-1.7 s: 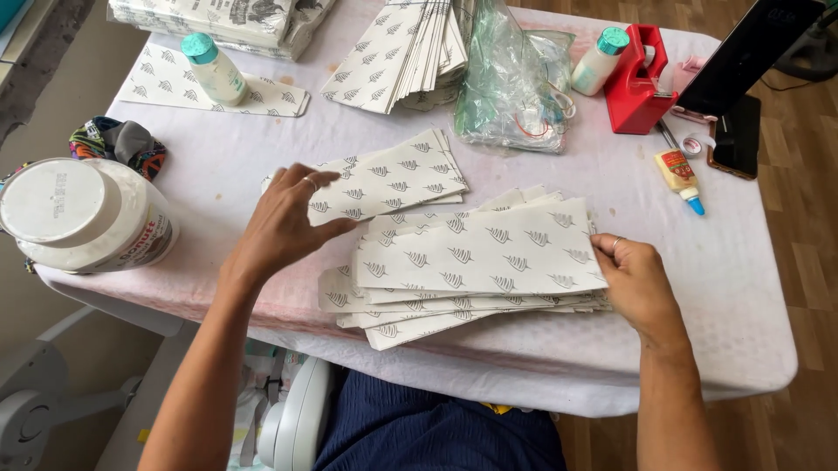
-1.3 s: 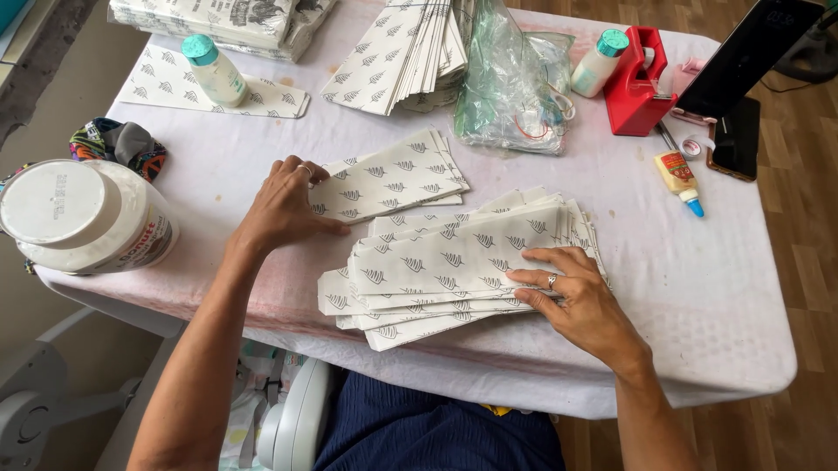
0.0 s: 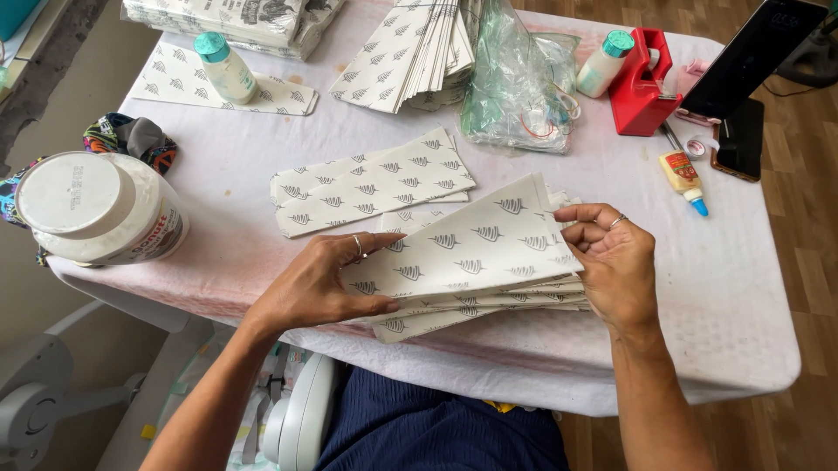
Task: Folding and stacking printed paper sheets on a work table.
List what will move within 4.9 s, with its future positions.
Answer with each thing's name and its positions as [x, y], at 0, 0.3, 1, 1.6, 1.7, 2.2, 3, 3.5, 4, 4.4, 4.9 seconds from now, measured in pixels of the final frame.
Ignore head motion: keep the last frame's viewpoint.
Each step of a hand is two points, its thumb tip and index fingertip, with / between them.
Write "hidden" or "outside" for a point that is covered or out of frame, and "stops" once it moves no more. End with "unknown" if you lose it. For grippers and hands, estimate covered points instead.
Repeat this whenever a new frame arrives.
folded leaf-print paper sheets: [458, 249] [443, 260] [408, 300] [342, 311] [269, 298] [427, 289] [459, 264] [459, 264] hidden hidden hidden
folded leaf-print paper sheets: [373, 187] [373, 187] [373, 187] [373, 187] [373, 187] [373, 187] [385, 183] [396, 180] [453, 256] [333, 267] [307, 284]
leaf-print paper sheet: hidden hidden hidden [524, 262] [490, 250] hidden hidden hidden hidden hidden hidden
left hand: [394, 305]/[397, 236] [359, 330]/[364, 250] [340, 347]/[351, 281] [281, 371]/[283, 294] [200, 378]/[187, 295] [368, 339]/[377, 260] [360, 229]/[335, 176] [358, 232]/[349, 172] [385, 310]/[389, 240] [263, 347]/[253, 272] [245, 351]/[230, 285]
right hand: [547, 241]/[557, 217] [565, 233]/[572, 226] [525, 288]/[523, 246] [590, 250]/[599, 228] [599, 241]/[604, 230] [541, 281]/[534, 261] [516, 303]/[501, 284] [570, 225]/[564, 203] [552, 239]/[554, 223] [576, 234]/[569, 218] [597, 254]/[581, 243]

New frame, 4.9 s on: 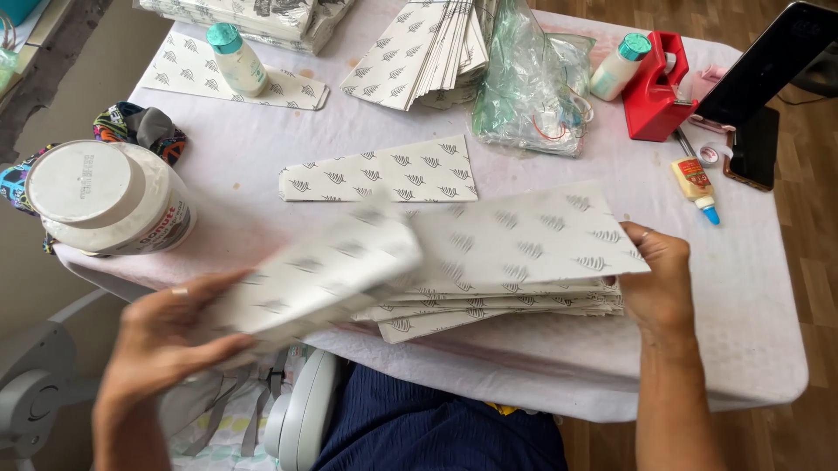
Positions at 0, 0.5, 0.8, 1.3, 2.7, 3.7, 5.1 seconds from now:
folded leaf-print paper sheets: [314, 279] [402, 286] [453, 295] [268, 288] [469, 271] hidden hidden
folded leaf-print paper sheets: [380, 174] [380, 174] [380, 174] [380, 174] [387, 176] [461, 268] [299, 262]
leaf-print paper sheet: [517, 238] [533, 251] hidden hidden hidden hidden hidden
left hand: [251, 343]/[237, 277] [348, 338]/[352, 273] [389, 355]/[392, 277] [204, 370]/[183, 288] [366, 208]/[348, 161] [403, 310]/[407, 245] [219, 357]/[194, 279]
right hand: [606, 258]/[590, 246] [560, 254]/[549, 240] [544, 277]/[545, 259] [609, 254]/[617, 230] [525, 295]/[517, 271] [551, 255]/[554, 240] [606, 235]/[596, 230]

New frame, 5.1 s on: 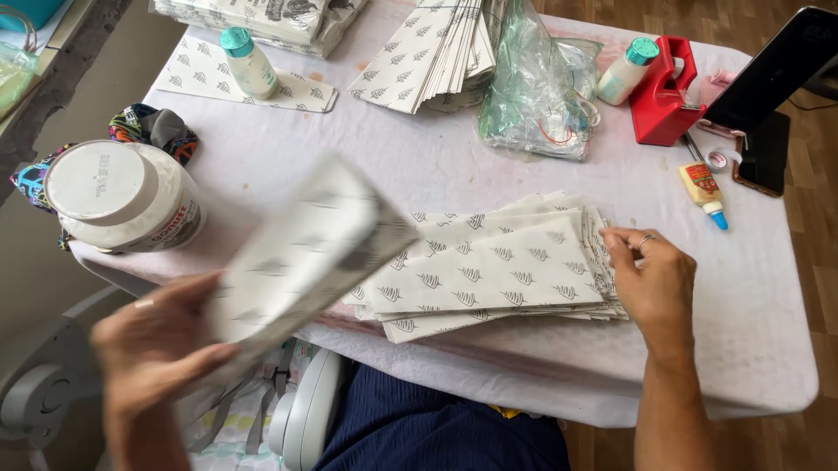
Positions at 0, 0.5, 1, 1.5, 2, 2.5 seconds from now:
folded leaf-print paper sheets: [308, 262] [483, 294] [316, 237] [501, 262] [481, 264] [481, 264]
left hand: [230, 354]/[206, 277] [417, 354]/[421, 282] [240, 336]/[227, 256] [474, 281]/[474, 236] [463, 346]/[474, 215] [438, 317]/[462, 213]
right hand: [614, 240]/[604, 234] [571, 282]/[572, 271] [623, 257]/[628, 250] [604, 257]/[595, 253] [524, 353]/[485, 215] [521, 326]/[473, 215]

